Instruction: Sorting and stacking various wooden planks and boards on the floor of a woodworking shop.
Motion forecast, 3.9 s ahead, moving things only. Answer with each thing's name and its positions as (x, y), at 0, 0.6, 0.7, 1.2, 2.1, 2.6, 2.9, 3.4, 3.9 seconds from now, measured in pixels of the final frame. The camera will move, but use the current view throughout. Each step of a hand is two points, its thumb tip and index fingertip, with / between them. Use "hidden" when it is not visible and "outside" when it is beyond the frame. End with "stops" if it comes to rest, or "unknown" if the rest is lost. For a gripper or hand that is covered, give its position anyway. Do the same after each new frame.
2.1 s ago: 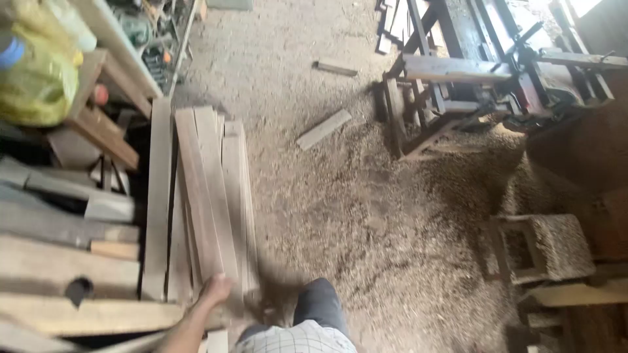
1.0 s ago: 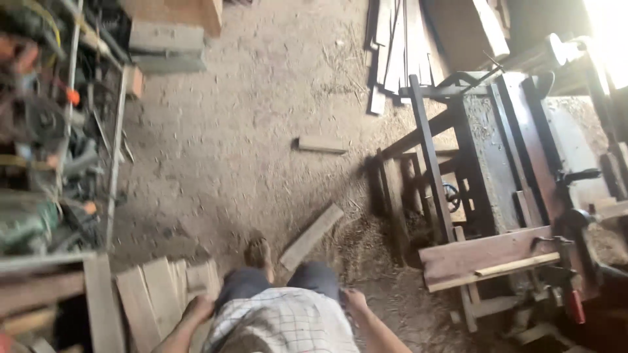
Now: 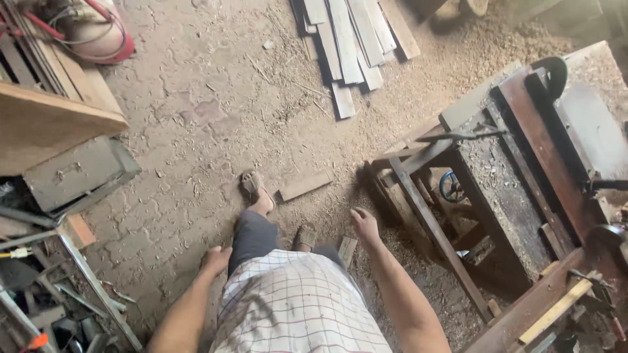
short thick wooden block: (304, 186) (304, 186) (304, 186) (304, 186) (304, 186) (304, 186) (304, 186) (304, 186) (346, 134)
pale grey-green plank: hidden (319, 25) (319, 25) (319, 25) (319, 25) (319, 25) (319, 25) (367, 3) (347, 6)
left hand: (231, 247)/(222, 247) (213, 218)/(208, 225) (214, 228)/(210, 233) (220, 225)/(209, 226) (250, 27)/(238, 26) outside outside outside (339, 12)/(348, 18)
right hand: (348, 215)/(351, 214) (345, 235)/(345, 237) (347, 228)/(347, 230) (345, 224)/(345, 226) (352, 100)/(355, 112) (304, 90)/(299, 98) (293, 87)/(290, 99) (323, 128)/(327, 137) (319, 138)/(328, 151)

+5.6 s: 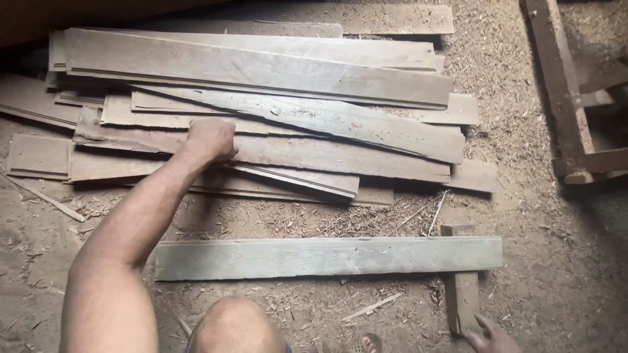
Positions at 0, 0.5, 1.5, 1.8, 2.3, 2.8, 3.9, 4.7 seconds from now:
bunch of beige grooved planks: (257, 71) (260, 66) (245, 102) (255, 183) (230, 196) (295, 234) (314, 233) (330, 235)
left hand: (233, 142)/(223, 139) (258, 76)/(249, 37) (249, 108)/(252, 108) (210, 193)/(210, 191) (199, 204)/(190, 197) (255, 232)/(248, 233) (247, 254)/(247, 229) (239, 252)/(249, 229)

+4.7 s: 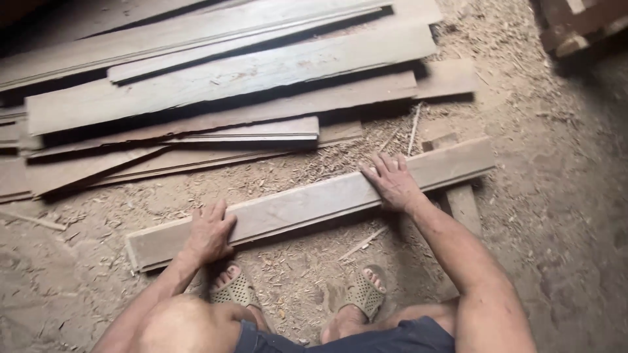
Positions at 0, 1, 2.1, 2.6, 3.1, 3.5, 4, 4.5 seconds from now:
pale rough-edged plank: (231, 78) (221, 72) (321, 214) (325, 200) (325, 200) (325, 200) hidden hidden
reddish rough-edged plank: (226, 118) (226, 118) (226, 118) (226, 118) (212, 119) (246, 156) (273, 215) (216, 269)
left hand: (228, 249)/(230, 223) (132, 118)/(131, 117) (237, 260)/(222, 247) (235, 250)/(215, 241) (187, 245)/(170, 231) (184, 192)/(177, 169) (244, 243)/(231, 225) (240, 250)/(234, 223)
right hand: (384, 203)/(361, 165) (302, 189)/(306, 166) (361, 203)/(356, 218) (323, 141)/(326, 140) (347, 106)/(346, 113) (409, 147)/(401, 162) (426, 173)/(425, 178) (299, 166)/(312, 146)

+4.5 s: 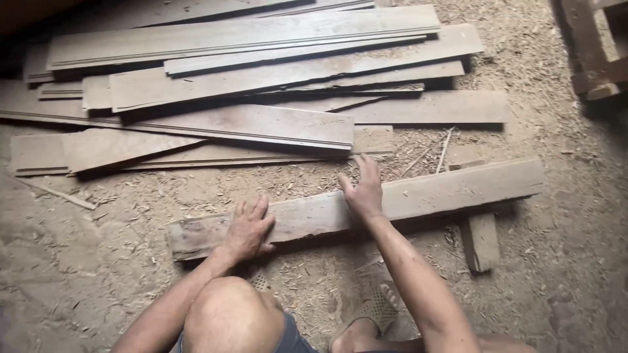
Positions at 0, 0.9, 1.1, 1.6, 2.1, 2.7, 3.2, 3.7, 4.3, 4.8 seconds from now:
pinkish grooved plank with dark knot: (182, 120) (265, 174) (283, 183) (314, 222) (325, 225) (346, 229) (327, 234) stops
bunch of cream grooved planks: (245, 37) (245, 37) (245, 37) (245, 37) (245, 37) (245, 37) (245, 37) (215, 50) (264, 88) (350, 202)
left hand: (269, 250)/(269, 221) (205, 209)/(188, 161) (205, 187)/(197, 170) (243, 259)/(228, 244) (300, 254)/(299, 227) (261, 250)/(249, 223) (238, 112)/(219, 93) (250, 90)/(225, 73) (229, 130)/(228, 117) unknown
right hand: (341, 175)/(357, 157) (474, 203)/(466, 217) (521, 231)/(508, 219) (482, 215)/(505, 212) (446, 233)/(480, 217) (413, 241)/(419, 200) (449, 278)/(472, 244) (393, 336)/(394, 309) (317, 266)/(317, 237) (308, 190)/(287, 201)

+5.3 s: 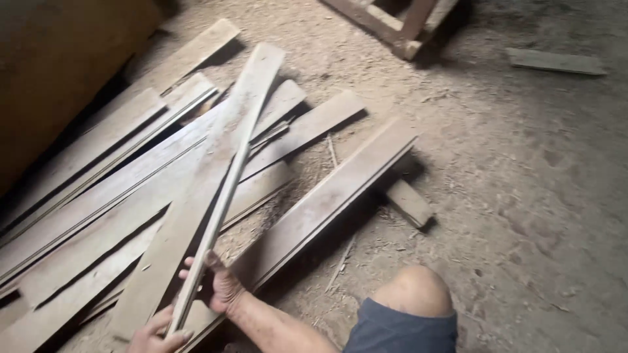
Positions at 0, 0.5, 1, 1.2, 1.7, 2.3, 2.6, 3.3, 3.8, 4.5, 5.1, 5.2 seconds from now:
bunch of cream grooved planks: (208, 240) (242, 246) (286, 226) (284, 238) (269, 225) (272, 231) (272, 231) hidden hidden hidden hidden hidden
tan plank with reddish stain: (201, 186) (201, 186) (201, 186) (201, 186) (201, 186) (183, 182) (205, 177) (243, 220) (203, 222) (203, 222) hidden hidden
wide dusty rough-edged plank: (128, 227) (128, 227) (128, 227) (128, 227) (128, 227) (128, 227) (128, 227) (128, 227) (146, 179) (141, 206) (219, 251) (240, 234)
right hand: (211, 258)/(192, 254) (258, 234)/(232, 235) (304, 213)/(287, 204) (318, 204)/(329, 213) (314, 201)/(342, 192) (269, 221)/(285, 198) (271, 221)/(291, 196) (299, 204)/(329, 191) (242, 220)/(252, 206) (240, 220)/(254, 194) (250, 209)/(262, 188) (251, 214)/(258, 198)

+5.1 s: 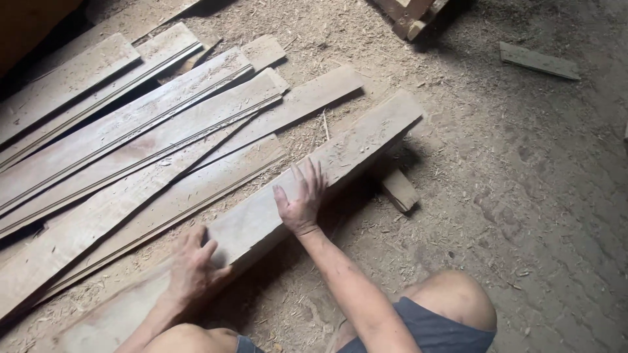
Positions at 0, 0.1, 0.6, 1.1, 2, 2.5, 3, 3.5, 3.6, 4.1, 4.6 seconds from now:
wide dusty rough-edged plank: (245, 227) (266, 210) (275, 204) (275, 204) hidden hidden hidden hidden hidden hidden hidden
light tan wavy-grained plank: (113, 204) (113, 204) (118, 198) (124, 203) (270, 218) (265, 206) stops
tan grooved plank: (157, 216) (157, 216) (157, 216) (157, 216) (157, 216) (157, 216) (82, 189) (135, 172) (168, 192) (288, 249) (295, 250)
left hand: (236, 266)/(212, 254) (243, 260)/(222, 245) (129, 215)/(117, 202) (116, 249)/(109, 243) (245, 264)/(224, 245) (120, 232)/(110, 228) (95, 270)/(97, 246) (113, 274)/(112, 278) (120, 292)/(134, 277) (201, 333)/(222, 318) (296, 280)/(285, 264)
right hand: (278, 185)/(293, 164) (276, 189)/(285, 173) (259, 197)/(269, 172) (265, 197)/(273, 172) (352, 178)/(369, 177) (266, 196)/(274, 176) (263, 193)/(273, 170) (268, 194)/(278, 173) (267, 193)/(277, 172) (358, 334)/(364, 314) (341, 324)/(335, 298)

